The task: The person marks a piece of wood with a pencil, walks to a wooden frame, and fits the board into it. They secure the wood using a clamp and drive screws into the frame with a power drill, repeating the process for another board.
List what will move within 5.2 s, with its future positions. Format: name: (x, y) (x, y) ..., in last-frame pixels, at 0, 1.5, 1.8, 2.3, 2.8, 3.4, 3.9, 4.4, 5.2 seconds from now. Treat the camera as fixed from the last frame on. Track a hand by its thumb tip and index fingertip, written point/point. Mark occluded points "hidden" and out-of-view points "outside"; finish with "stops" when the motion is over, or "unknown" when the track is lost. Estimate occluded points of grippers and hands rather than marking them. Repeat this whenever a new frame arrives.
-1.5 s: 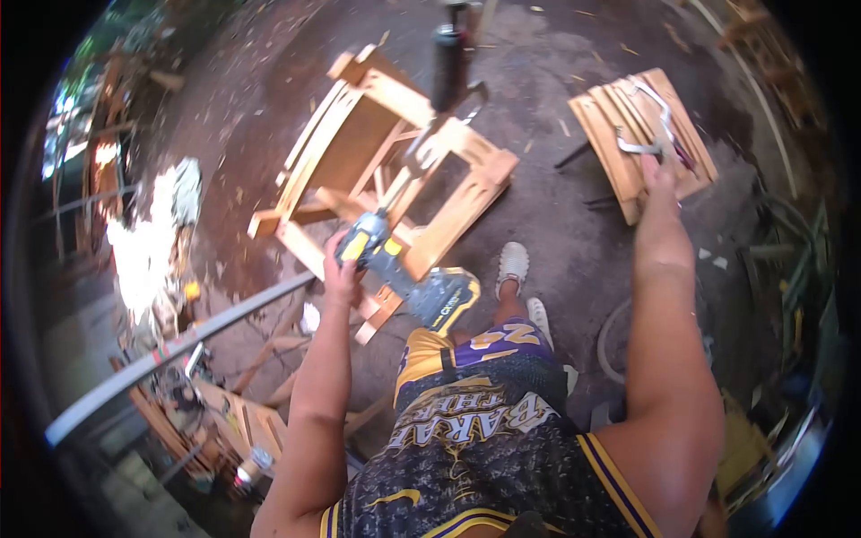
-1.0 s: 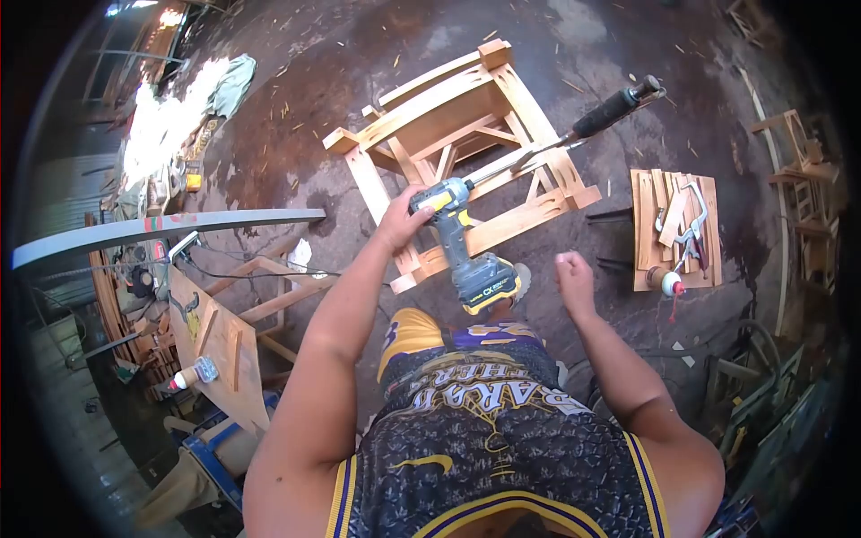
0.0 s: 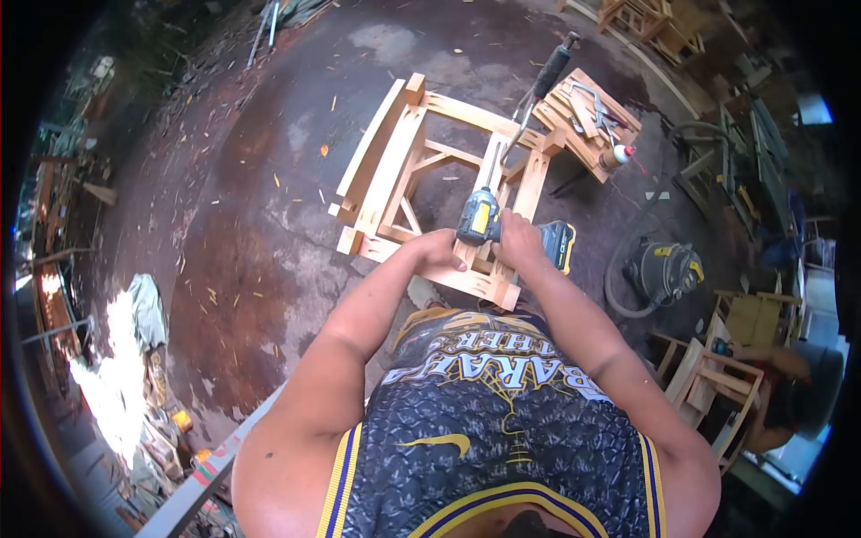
cordless power drill: (509, 231) (507, 229) (506, 229) (504, 231) (505, 226) (532, 258) (612, 227) (594, 211) (375, 537)
left hand: (463, 272)/(463, 252) (464, 269)/(468, 249) (464, 270)/(468, 247) (463, 274)/(469, 247) (464, 271)/(466, 246) (463, 268)/(469, 246) (467, 268)/(462, 239) (483, 259)/(455, 240) outside
right hand: (497, 245)/(507, 218) (495, 244)/(506, 216) (495, 244)/(505, 216) (495, 248)/(503, 220) (498, 244)/(505, 221) (521, 274)/(530, 236) (605, 231)/(607, 220) (596, 226)/(588, 212) outside

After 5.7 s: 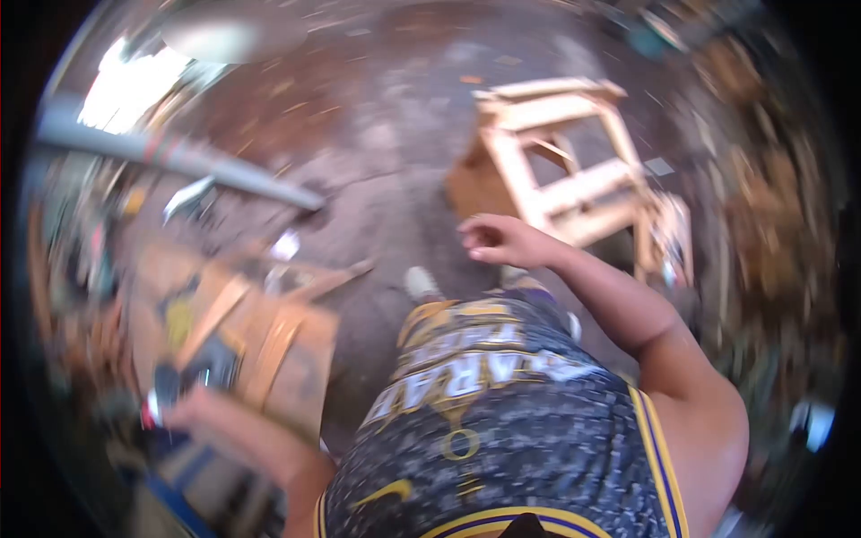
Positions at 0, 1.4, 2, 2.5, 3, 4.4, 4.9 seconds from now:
short wooden spacer block: hidden (680, 228) (593, 222) (593, 227) (583, 235) (577, 218) (582, 211)
left hand: (156, 388)/(159, 368) (553, 215)/(549, 196) (537, 212)/(538, 192) (542, 212)/(544, 193) (550, 217)/(542, 194) (543, 207)/(542, 195) (547, 200)/(541, 192)
right hand: (475, 259)/(463, 237) (672, 228)/(677, 228) (604, 237)/(603, 210) (602, 248)/(587, 217) (598, 218)/(586, 225) (593, 225)/(594, 206) (595, 216)/(596, 200)

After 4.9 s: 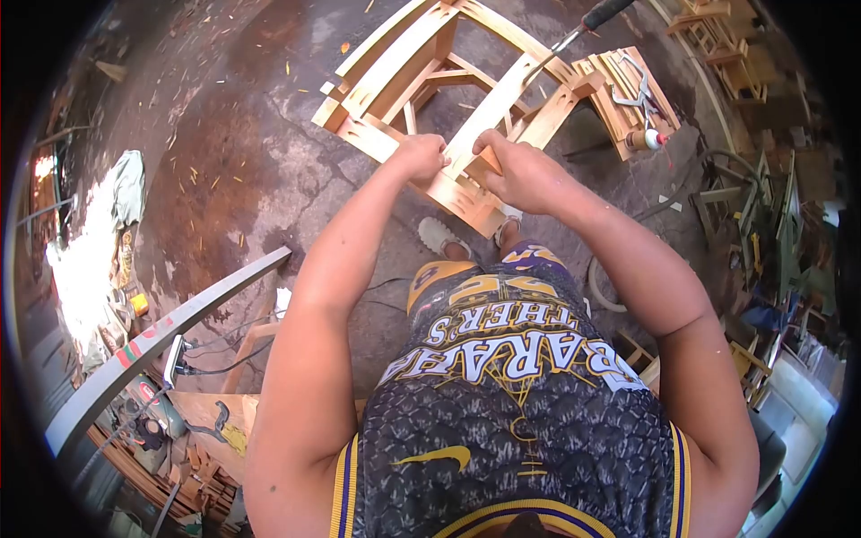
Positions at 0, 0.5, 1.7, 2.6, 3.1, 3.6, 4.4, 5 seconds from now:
short wooden spacer block: (484, 164) (475, 188) (447, 203) (538, 187) (517, 17) (486, 25) (531, 59) (521, 18)
left hand: (448, 161)/(440, 154) (446, 150)/(442, 151) (448, 166)/(439, 157) (449, 167)/(439, 156) (444, 178)/(446, 171) stops
right hand: (493, 175)/(486, 149) (520, 180)/(519, 158) (496, 188)/(494, 161) (513, 192)/(499, 165) (494, 189)/(490, 166) (493, 200)/(492, 176) (478, 189)/(502, 166) (482, 194)/(478, 168)

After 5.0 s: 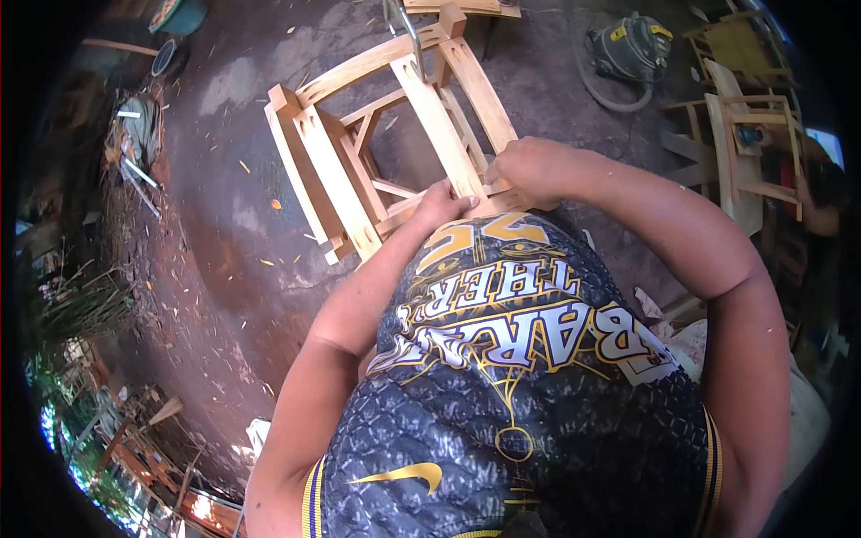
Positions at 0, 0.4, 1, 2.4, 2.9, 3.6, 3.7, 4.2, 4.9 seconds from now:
short wooden spacer block: (499, 187) (518, 184) (510, 190) (510, 188) (512, 193) (420, 276) stops
left hand: (474, 201)/(468, 194) (481, 204)/(470, 191) (473, 207)/(465, 195) (471, 206)/(461, 208) (472, 210)/(464, 210) (419, 257)/(412, 256) (400, 273)/(398, 268) (404, 278)/(394, 269) (411, 289)/(398, 289)
right hand: (521, 198)/(494, 184) (532, 195)/(512, 174) (509, 201)/(484, 193) (508, 196)/(496, 184) (513, 202)/(499, 184) (496, 92)/(491, 82) (481, 82)/(478, 74) outside outside

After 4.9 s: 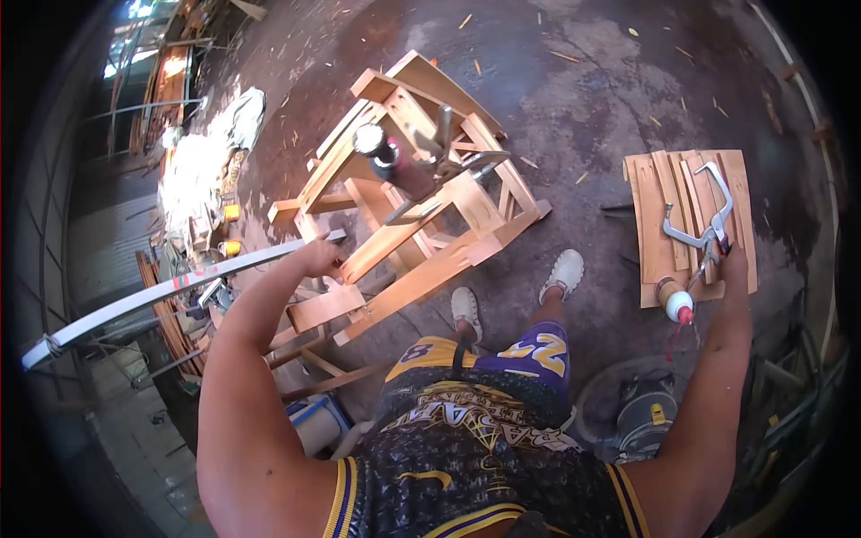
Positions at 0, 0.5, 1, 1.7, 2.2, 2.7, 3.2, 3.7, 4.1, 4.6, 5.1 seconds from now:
locking C-clamp with red and black handle: (712, 237) (733, 220) (347, 461) (212, 370) (250, 305) (261, 299) (266, 302) (264, 302) (254, 308) (259, 315) (241, 318)
left hand: (341, 283)/(343, 268) (345, 276)/(348, 263) (349, 274)/(355, 262) (351, 275)/(350, 264) (354, 277)/(355, 265) (351, 279)/(359, 271) (353, 279)/(361, 272) (360, 282)/(375, 270) (353, 278)/(366, 267) (351, 275)/(361, 261) (238, 377)/(223, 346)
right hand: (721, 255)/(729, 250) (757, 244)/(770, 231) (375, 458)/(417, 439) (205, 388)/(229, 380) (253, 320)/(258, 328) (271, 311)/(274, 318) (274, 311)/(280, 318) (274, 304)/(279, 315) (273, 301)/(271, 311) stops

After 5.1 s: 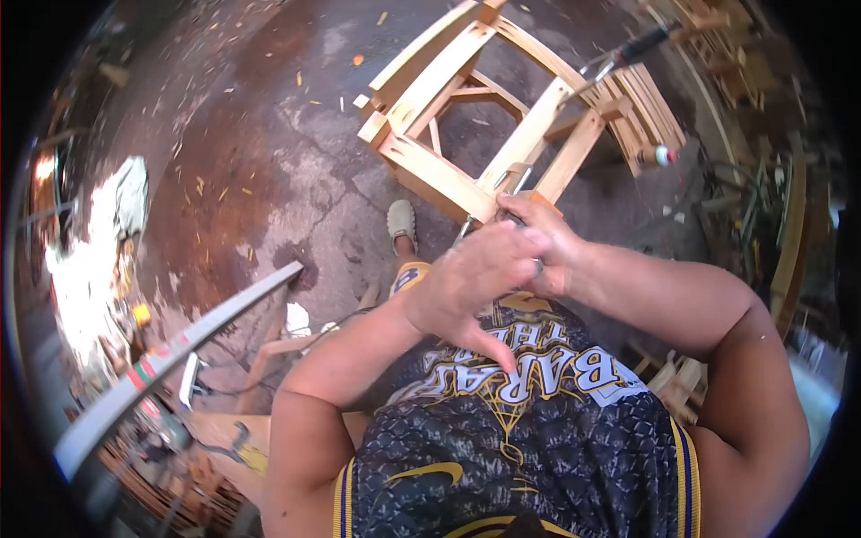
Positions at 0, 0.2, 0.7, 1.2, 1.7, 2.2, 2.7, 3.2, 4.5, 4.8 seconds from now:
short wooden spacer block: (541, 203) (541, 203) (541, 203) (541, 203) (541, 203) (541, 203) (541, 203) (540, 197) (542, 178) (544, 177)
locking C-clamp with red and black handle: (503, 214) (498, 224) (491, 227) (501, 212) (530, 206) (536, 225) (508, 236) stops
left hand: (508, 365)/(537, 257) (548, 355)/(553, 263) (552, 334)/(562, 278) (568, 315)/(556, 273) (575, 318)/(556, 276) (585, 316)/(564, 266) (459, 263)/(457, 262) (494, 200)/(486, 194) (486, 196)/(493, 189) (483, 194)/(491, 181)
right hand: (505, 194)/(482, 222) (503, 198)/(485, 234) (502, 191)/(490, 219) (567, 182)/(558, 215) (568, 215)/(532, 179) (543, 193)/(507, 168) (560, 216)/(546, 190) (553, 200)/(543, 190) (557, 168)/(553, 167) (560, 163)/(554, 162)

